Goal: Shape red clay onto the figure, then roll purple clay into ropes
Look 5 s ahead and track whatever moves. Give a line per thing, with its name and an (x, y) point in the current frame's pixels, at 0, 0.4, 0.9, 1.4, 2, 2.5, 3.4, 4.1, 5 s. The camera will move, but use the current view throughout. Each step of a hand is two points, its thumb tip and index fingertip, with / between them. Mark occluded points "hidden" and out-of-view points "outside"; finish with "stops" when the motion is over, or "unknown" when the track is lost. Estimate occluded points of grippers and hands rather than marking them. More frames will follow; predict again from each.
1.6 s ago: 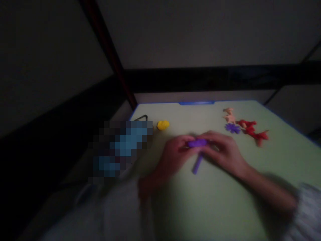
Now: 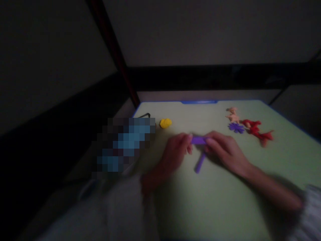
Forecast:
purple clay lump: (199, 141) (202, 143) (200, 145) (200, 141) (206, 144) (204, 142) (207, 144) (207, 148) (207, 147)
left hand: (191, 136)/(192, 150) (198, 149)/(198, 140) (193, 139)/(191, 154) (197, 146)/(197, 141) (200, 142)/(197, 150) (198, 144)/(197, 146) (199, 141)/(198, 157) (202, 145)/(202, 160) (201, 144)/(202, 159)
right hand: (205, 140)/(205, 149) (201, 146)/(201, 142) (203, 143)/(205, 150) (203, 145)/(202, 143) (202, 150)/(201, 146) (202, 146)/(203, 144) (209, 145)/(211, 146) (212, 141)/(217, 151) (213, 140)/(218, 154)

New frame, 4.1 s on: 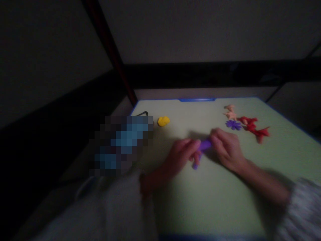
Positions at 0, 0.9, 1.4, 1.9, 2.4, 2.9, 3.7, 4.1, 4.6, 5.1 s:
purple clay lump: (205, 145) (204, 144) (203, 140) (198, 140) (196, 136) (185, 130) (186, 131) (193, 133) (197, 139) (198, 139)
small purple clay bit: hidden hidden hidden hidden hidden (208, 121) hidden hidden (200, 124) (200, 124)
left hand: (199, 142)/(199, 157) (199, 141)/(200, 156) (194, 136)/(196, 153) (198, 141)/(195, 137) (192, 136)/(190, 138) (184, 130)/(180, 133) (184, 131)/(183, 135) (189, 132)/(189, 137) (194, 136)/(194, 141) (195, 138)/(194, 139)
right hand: (210, 137)/(214, 148) (210, 137)/(215, 151) (211, 135)/(206, 135) (204, 138)/(203, 141) (208, 131)/(208, 135) (210, 121)/(207, 120) (200, 130)/(196, 133) (200, 129)/(195, 125) (202, 140)/(202, 135) (199, 146)/(198, 130)

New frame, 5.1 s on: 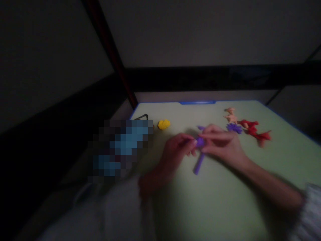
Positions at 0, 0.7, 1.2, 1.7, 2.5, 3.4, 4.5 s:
purple clay lump: (199, 143) (200, 141) (199, 146) (199, 145) (190, 137) (188, 134) (200, 143)
left hand: (196, 142)/(195, 143) (198, 144)/(198, 141) (204, 150)/(199, 146) (203, 148)/(199, 147) (189, 138)/(185, 140) (186, 134)/(185, 136) (200, 145)/(195, 139)
right hand: (200, 151)/(199, 134) (202, 146)/(199, 140) (203, 142)/(201, 141) (202, 143)/(201, 141) (215, 127)/(215, 125) (194, 140)/(192, 142) (197, 153)/(194, 141)

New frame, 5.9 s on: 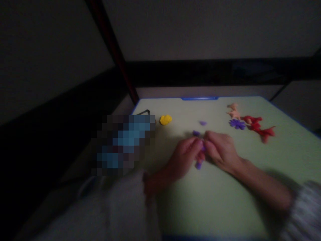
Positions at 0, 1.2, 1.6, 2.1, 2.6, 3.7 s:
purple clay lump: (203, 145) (203, 143) (201, 136) (191, 131) (186, 133) (181, 134)
purple clay chunk: hidden hidden (219, 124) (205, 124) (223, 116) (194, 142)
left hand: (203, 141)/(202, 154) (201, 138)/(202, 150) (197, 136)/(199, 149) (196, 137)/(187, 133) (193, 137)/(190, 137) (181, 136)/(183, 130)
right hand: (203, 142)/(209, 154) (203, 136)/(210, 150) (225, 116)/(218, 134) (206, 125)/(202, 123) (219, 117)/(219, 123) (195, 146)/(191, 138)

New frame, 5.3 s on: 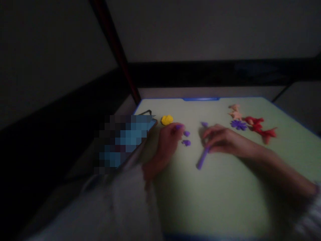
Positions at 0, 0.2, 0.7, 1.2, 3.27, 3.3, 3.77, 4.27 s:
purple clay lump: (178, 127) (178, 128) (174, 130) hidden (190, 140) (189, 139) hidden hidden
purple sculpting stick: (205, 155) (206, 153) (218, 139) stops
purple clay chunk: (187, 143) (187, 143) (187, 143) (193, 136) hidden hidden hidden hidden
left hand: (183, 128)/(184, 130) (184, 129)/(182, 130) (178, 133)/(180, 132) (182, 132)/(184, 140) (185, 122)/(205, 134) (185, 122)/(205, 134) (172, 122)/(206, 124) (180, 125)/(209, 126)
right hand: (209, 152)/(206, 152) (211, 149)/(209, 149) (201, 146)/(193, 142) (195, 139)/(191, 136) (187, 156)/(185, 129) (186, 159)/(184, 130) (183, 201)/(169, 152) (182, 199)/(165, 158)

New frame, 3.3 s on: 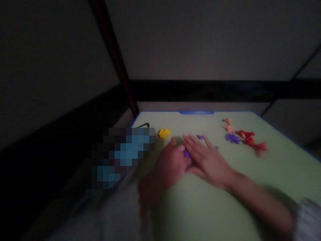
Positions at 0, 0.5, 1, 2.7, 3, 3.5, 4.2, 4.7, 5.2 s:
purple clay lump: (187, 154) hidden hidden (178, 170) (177, 167) hidden hidden hidden (196, 156)
left hand: (182, 137)/(201, 148) (169, 137)/(202, 138) (178, 140)/(205, 140) (174, 139)/(201, 140) (173, 139)/(200, 140) (175, 140)/(201, 140) (178, 141)/(197, 139) unknown
right hand: (184, 174)/(181, 144) (181, 223)/(166, 168) (180, 222)/(162, 175) (189, 217)/(172, 170) (190, 211)/(174, 167) (189, 212)/(172, 171) (185, 209)/(169, 169) (190, 207)/(173, 176) (197, 160)/(194, 148)

